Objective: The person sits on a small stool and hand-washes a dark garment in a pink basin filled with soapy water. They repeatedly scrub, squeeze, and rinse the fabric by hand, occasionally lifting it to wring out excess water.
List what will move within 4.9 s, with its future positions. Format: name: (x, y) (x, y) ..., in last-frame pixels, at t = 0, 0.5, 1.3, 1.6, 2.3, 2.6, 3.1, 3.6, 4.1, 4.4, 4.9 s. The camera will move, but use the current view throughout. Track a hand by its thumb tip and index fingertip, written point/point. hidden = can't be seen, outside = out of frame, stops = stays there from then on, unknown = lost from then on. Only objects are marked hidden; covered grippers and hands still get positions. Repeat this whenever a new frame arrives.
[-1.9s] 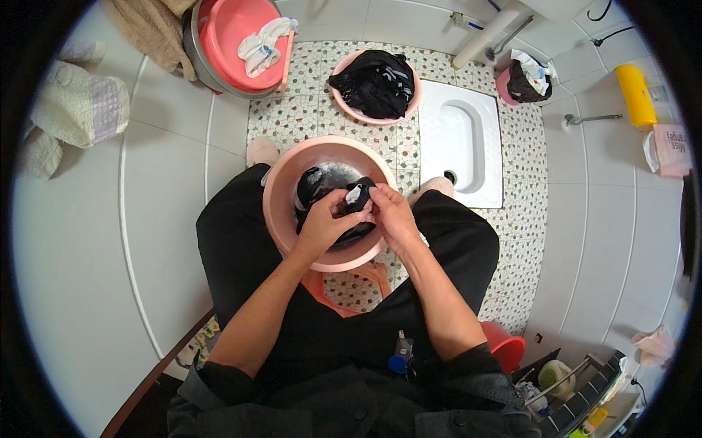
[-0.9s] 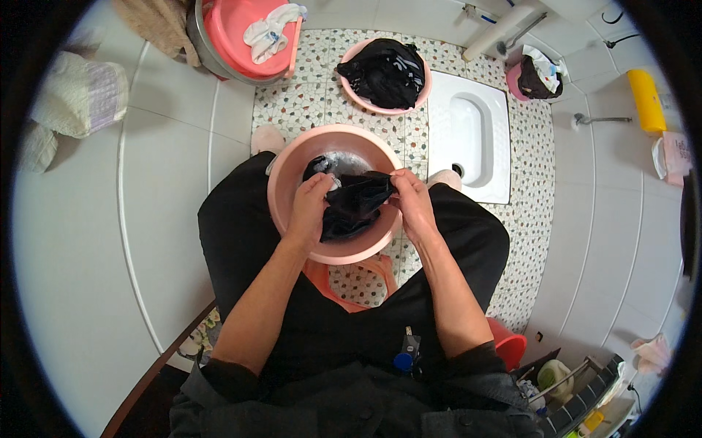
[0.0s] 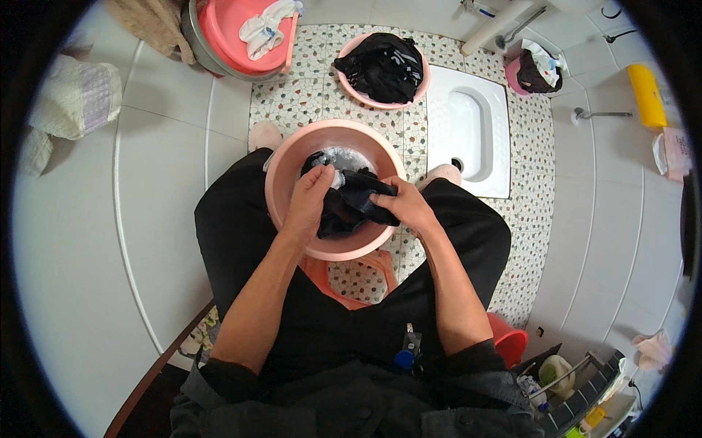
black garment with red and grey stripes: (351, 200) (350, 201) (350, 201) (350, 202) (339, 201) (343, 196) (343, 193) (338, 192) (344, 207) (348, 183) (332, 356)
left hand: (330, 167)/(341, 174) (327, 165)/(334, 176) (323, 168)/(335, 172) (324, 167)/(334, 173) (320, 182)/(304, 175) (326, 176)/(310, 165) (327, 171)/(317, 163) (349, 210)/(349, 195) (350, 226)/(336, 171) (360, 232)/(346, 168) (362, 197)/(359, 158)
right hand: (371, 198)/(377, 191) (394, 194)/(396, 189) (395, 165)/(383, 183) (404, 162)/(386, 180) (372, 197)/(374, 195) (361, 215)/(364, 205) (368, 185)/(369, 185) (344, 203)/(357, 170) (351, 180)/(357, 176) (301, 144)/(325, 140) unknown

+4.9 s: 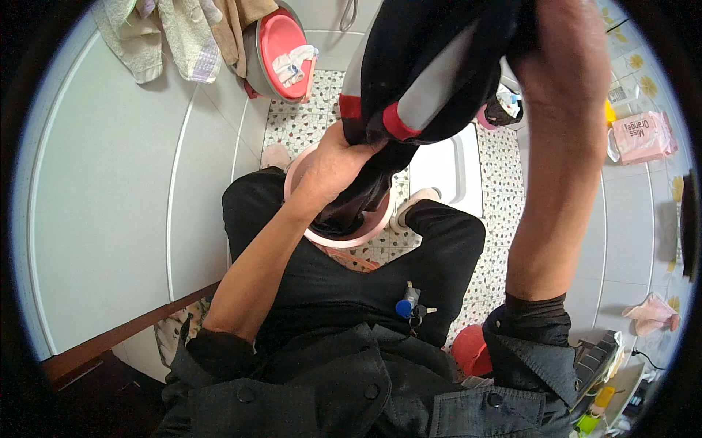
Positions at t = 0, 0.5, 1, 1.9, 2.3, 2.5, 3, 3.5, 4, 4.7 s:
black garment with red and grey stripes: (400, 99) (377, 141) (338, 196) (343, 250) (339, 217) (336, 202) (326, 201) (336, 224) (323, 208) (328, 204)
left hand: (382, 140)/(378, 128) (346, 181)/(344, 161) (346, 227)/(336, 190) (332, 227)/(326, 224) (331, 201)/(318, 204) (330, 196)/(331, 218) (330, 203)/(342, 206) (338, 208)/(351, 219) (329, 207)/(339, 207) (328, 195)/(336, 195)

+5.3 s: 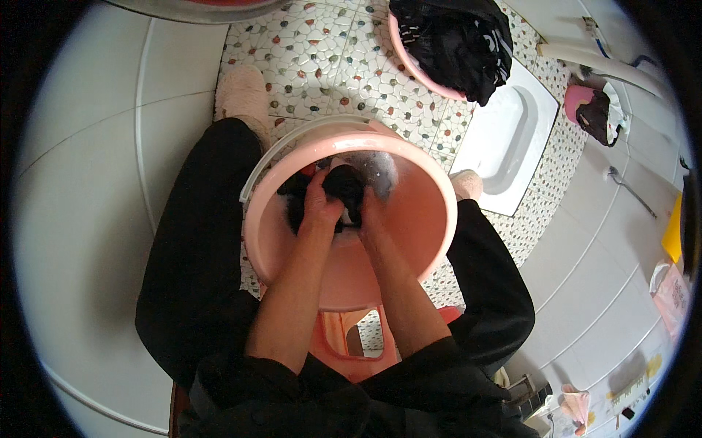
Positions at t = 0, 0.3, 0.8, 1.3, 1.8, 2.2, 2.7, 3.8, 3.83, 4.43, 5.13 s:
black garment with red and grey stripes: (336, 191) (337, 192) (329, 193) (328, 194) (318, 197) (330, 197) (337, 195) (337, 194) (332, 194) (309, 190) (315, 191)
left hand: (325, 167)/(333, 160) (327, 170)/(339, 169) (334, 177)/(346, 178) (335, 174)/(349, 174) (325, 180)/(339, 179) (330, 172)/(346, 170) (339, 172)/(355, 168) (339, 172)/(348, 169) (334, 172)/(344, 170) (338, 189)/(349, 189) (331, 183)/(342, 183)
right hand: (370, 184)/(361, 181) (375, 171)/(381, 169) (351, 176)/(360, 168) (347, 162)/(353, 159) (321, 200)/(329, 196) (343, 185)/(349, 173) (364, 166)/(371, 158) (373, 155)/(375, 158) (371, 157)/(373, 160) (325, 206)/(335, 204) (334, 187)/(339, 189)

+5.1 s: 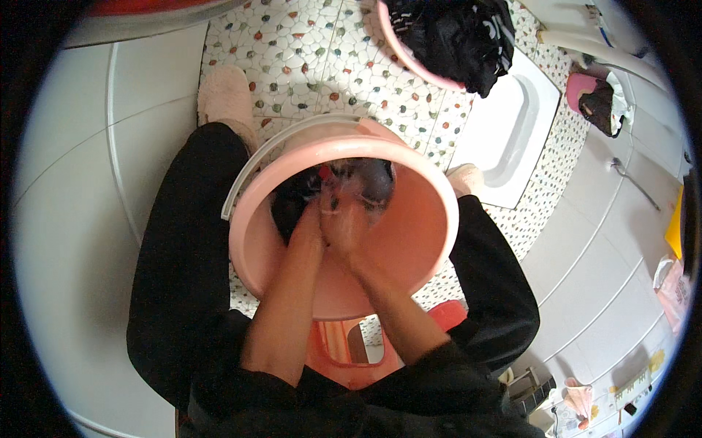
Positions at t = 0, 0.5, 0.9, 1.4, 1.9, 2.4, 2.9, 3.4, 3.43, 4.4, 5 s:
black garment with red and grey stripes: (314, 191) (320, 197) (335, 196) (334, 199) (336, 197) (329, 193) (337, 182) (339, 193) (344, 193) (334, 204) (337, 202)
left hand: (330, 182)/(342, 181) (332, 177)/(350, 180) (337, 170)/(352, 169) (341, 171)/(357, 170) (344, 176)/(362, 175) (333, 180)/(347, 180) (354, 178)/(348, 182) (335, 187)/(341, 192) (334, 182)/(342, 191) (324, 170)/(338, 173) (331, 182)/(342, 181)
right hand: (334, 187)/(338, 189) (332, 200)/(336, 196) (359, 168)/(362, 167) (363, 157)/(365, 153) (359, 163)/(366, 162) (346, 170)/(353, 171) (374, 188)/(381, 180) (350, 198)/(360, 175) (349, 204)/(362, 176) (334, 191)/(346, 176) (347, 172)/(352, 167)

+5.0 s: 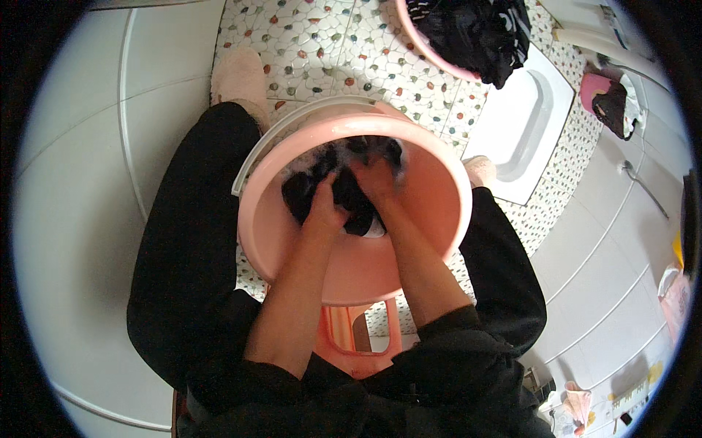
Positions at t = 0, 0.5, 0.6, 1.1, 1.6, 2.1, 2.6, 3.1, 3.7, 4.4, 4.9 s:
black garment with red and grey stripes: (341, 188) (345, 187) (345, 184) (345, 184) (345, 179) (350, 196) (361, 235) (345, 203) (335, 172) (337, 177) (344, 183)
left hand: (335, 168)/(346, 168) (338, 172)/(350, 169) (335, 168)/(348, 165) (342, 171)/(350, 170) (317, 169)/(340, 163) (361, 188)/(378, 194) (339, 216)/(364, 220) (337, 187)/(356, 187) (313, 157)/(333, 146) (320, 148)/(345, 149) (338, 161)/(353, 157)
right hand: (351, 158)/(357, 154) (356, 152)/(365, 153) (355, 156)/(366, 152) (365, 151)/(375, 150) (353, 195)/(371, 181) (358, 250)/(373, 218) (319, 297)/(331, 291) (365, 211)/(363, 208) (347, 140)/(359, 136) (343, 165)/(349, 159) (356, 153)/(360, 148)

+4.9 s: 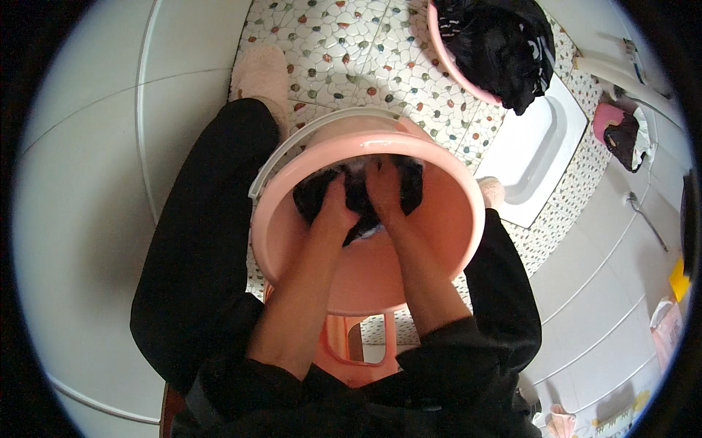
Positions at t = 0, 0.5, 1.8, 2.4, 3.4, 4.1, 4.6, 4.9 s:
left hand: (350, 169)/(365, 166) (348, 171)/(361, 170) (341, 178)/(354, 175) (392, 226)/(383, 213) (341, 175)/(353, 177) (347, 178)/(361, 178) (352, 185)/(363, 188) (339, 183)/(352, 182)
right hand: (369, 162)/(372, 157) (363, 153)/(370, 147) (343, 179)/(348, 181) (368, 192)/(377, 177) (367, 158)/(380, 153) (365, 169)/(370, 169) (366, 175)/(373, 176) (336, 206)/(345, 202)

